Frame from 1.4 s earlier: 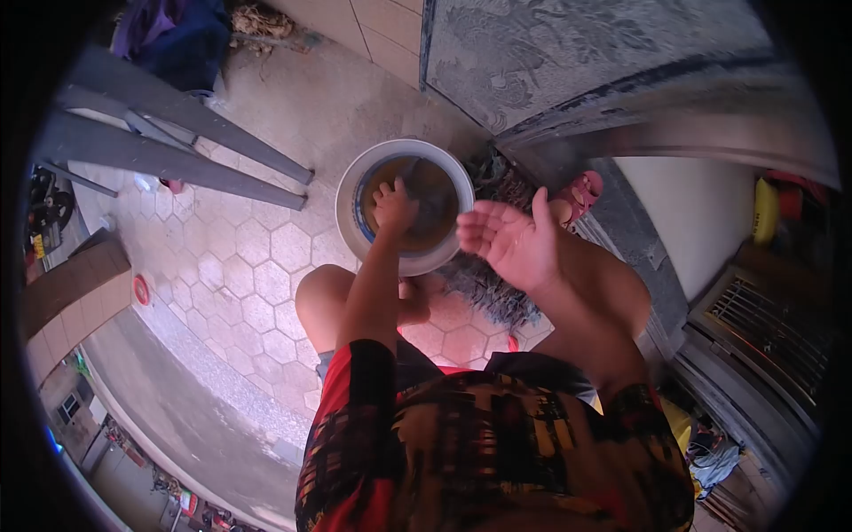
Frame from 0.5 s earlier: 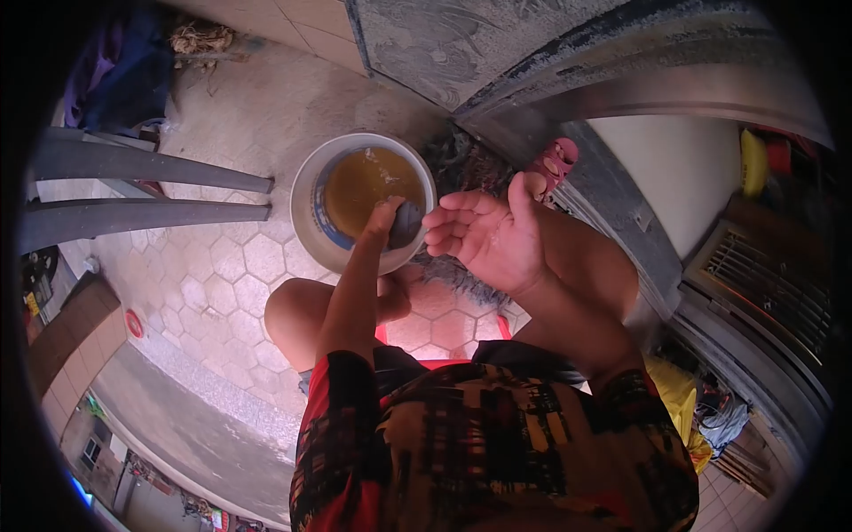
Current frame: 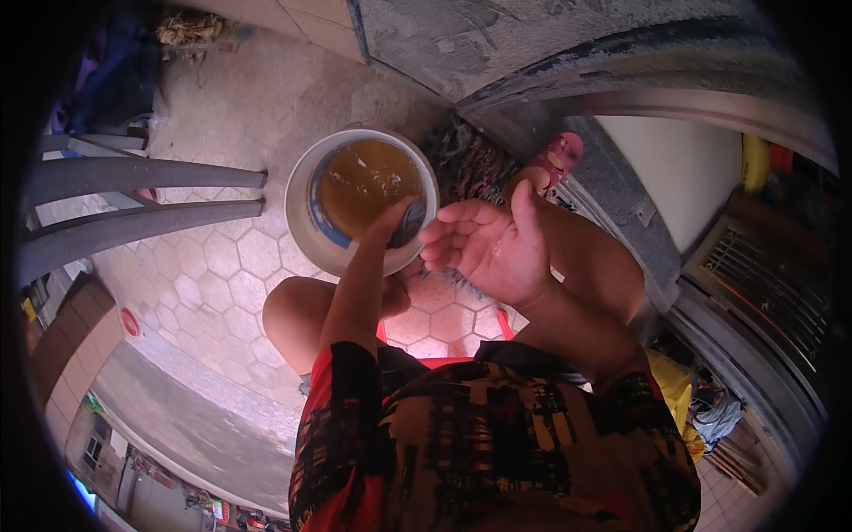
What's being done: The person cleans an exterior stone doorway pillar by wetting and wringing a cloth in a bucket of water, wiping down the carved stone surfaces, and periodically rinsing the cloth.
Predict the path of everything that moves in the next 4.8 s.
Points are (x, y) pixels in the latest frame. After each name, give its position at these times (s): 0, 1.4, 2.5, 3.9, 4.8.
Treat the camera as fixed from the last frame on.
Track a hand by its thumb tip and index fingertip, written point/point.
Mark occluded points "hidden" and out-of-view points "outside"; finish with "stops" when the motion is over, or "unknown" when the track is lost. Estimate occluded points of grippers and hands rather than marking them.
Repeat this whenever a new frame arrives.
gray-blue cleaning cloth: (410, 221) (347, 258) (334, 291) (328, 307) (319, 247)
left hand: (410, 200)/(420, 207) (302, 264)/(335, 223) (278, 291)/(311, 257) (275, 306)/(273, 278) (307, 263)/(307, 258)
right hand: (529, 183)/(448, 208) (333, 217)/(335, 188) (343, 256)/(341, 251) (441, 219)/(371, 217) (322, 237)/(320, 243)

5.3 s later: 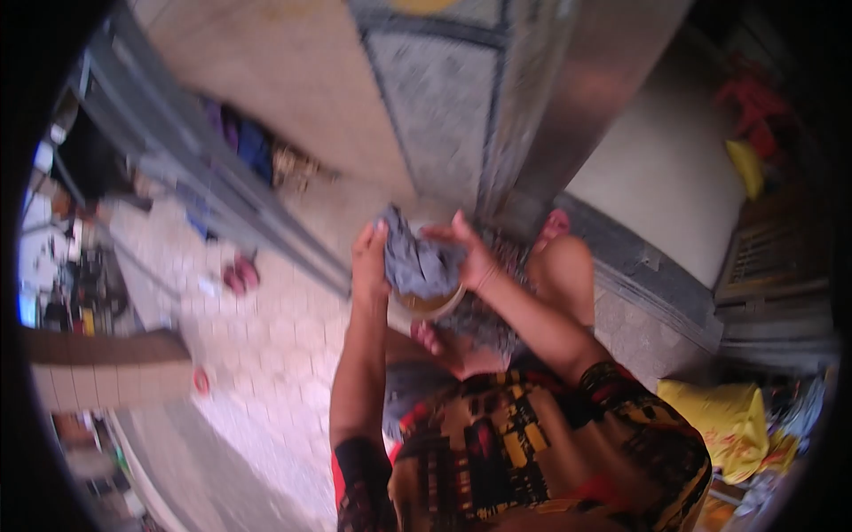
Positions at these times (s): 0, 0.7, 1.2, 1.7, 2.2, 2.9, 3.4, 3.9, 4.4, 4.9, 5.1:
gray-blue cleaning cloth: (419, 259) hidden (518, 31) outside outside outside (510, 55) hidden hidden (570, 68) (560, 100)
left hand: (383, 221)/(392, 218) (370, 301)/(358, 288) (356, 321)/(346, 317) unknown

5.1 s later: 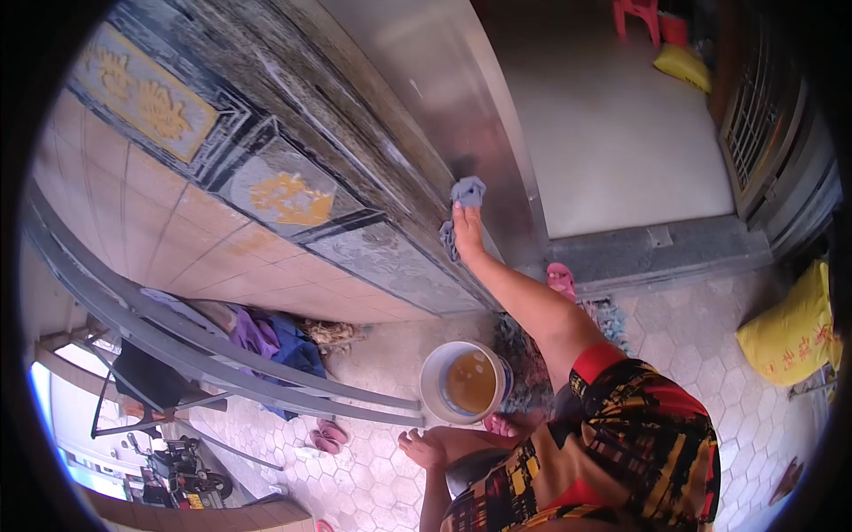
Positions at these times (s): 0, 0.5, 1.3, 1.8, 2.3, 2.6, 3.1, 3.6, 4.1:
gray-blue cleaning cloth: (463, 203) outside (136, 8) (355, 191) (415, 204) (441, 211) (364, 221) (454, 286) (400, 217)
right hand: (452, 202)/(453, 194) outside unknown

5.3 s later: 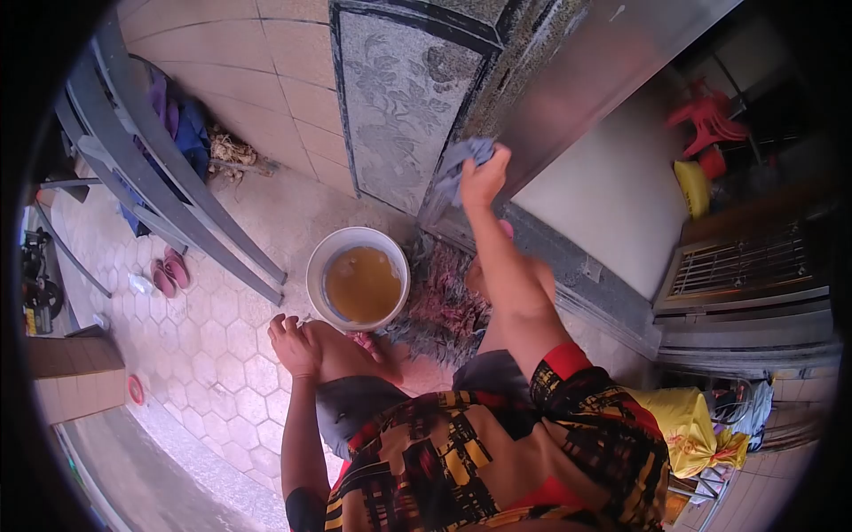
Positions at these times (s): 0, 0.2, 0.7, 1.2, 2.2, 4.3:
gray-blue cleaning cloth: (462, 162) (514, 88) (474, 131) (535, 25) hidden hidden
right hand: (469, 155)/(493, 143) (518, 76)/(552, 65) (479, 125)/(520, 112) outside unknown

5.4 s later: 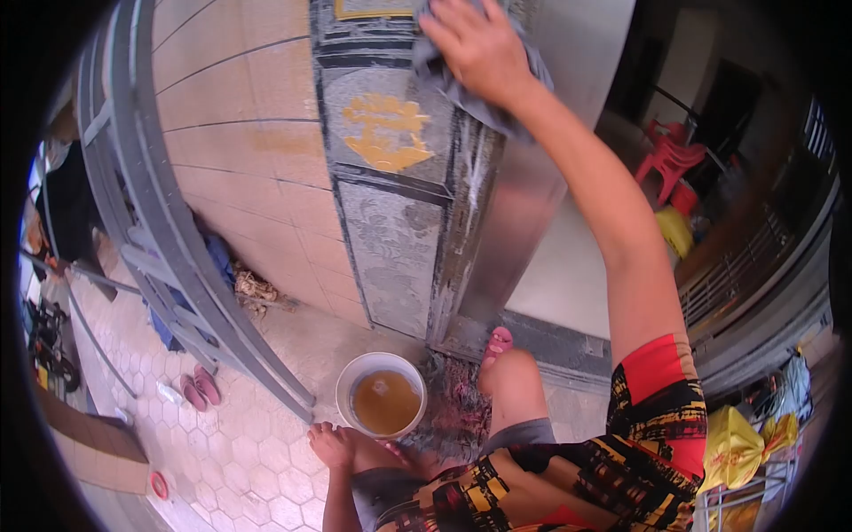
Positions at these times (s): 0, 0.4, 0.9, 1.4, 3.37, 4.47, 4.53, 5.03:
gray-blue cleaning cloth: (459, 77) (455, 190) (489, 152) (506, 146) (501, 133) (499, 31) (493, 16) (478, 214)
left hand: (340, 430)/(333, 430) (340, 431)/(333, 430) (342, 427)/(336, 426) (344, 424)/(337, 427) (370, 409)/(361, 410) (362, 406)/(354, 409) (355, 410)/(347, 413) (350, 421)/(343, 422)
right hand: (445, 56)/(429, 27) (449, 203)/(431, 188) (497, 141)/(515, 122) (512, 146)/(517, 136) (514, 132)/(522, 120) (492, 1)/outside outside (467, 222)/(492, 193)

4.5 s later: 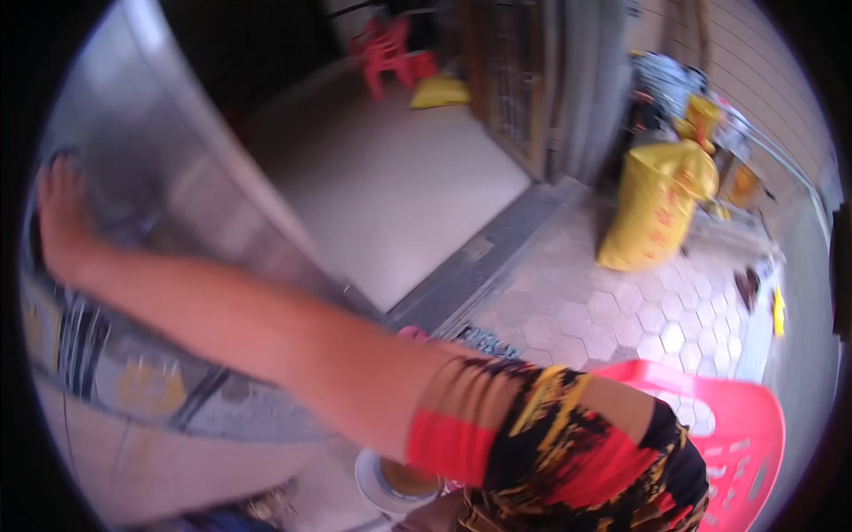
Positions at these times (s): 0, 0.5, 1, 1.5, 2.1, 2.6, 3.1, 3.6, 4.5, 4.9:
gray-blue cleaning cloth: (83, 219) (253, 347) (105, 264) (189, 338) (232, 355) (218, 345) (337, 409) (271, 385) (319, 399) (339, 378)
right hand: (55, 211)/(55, 164) (258, 356)/(237, 326) unknown

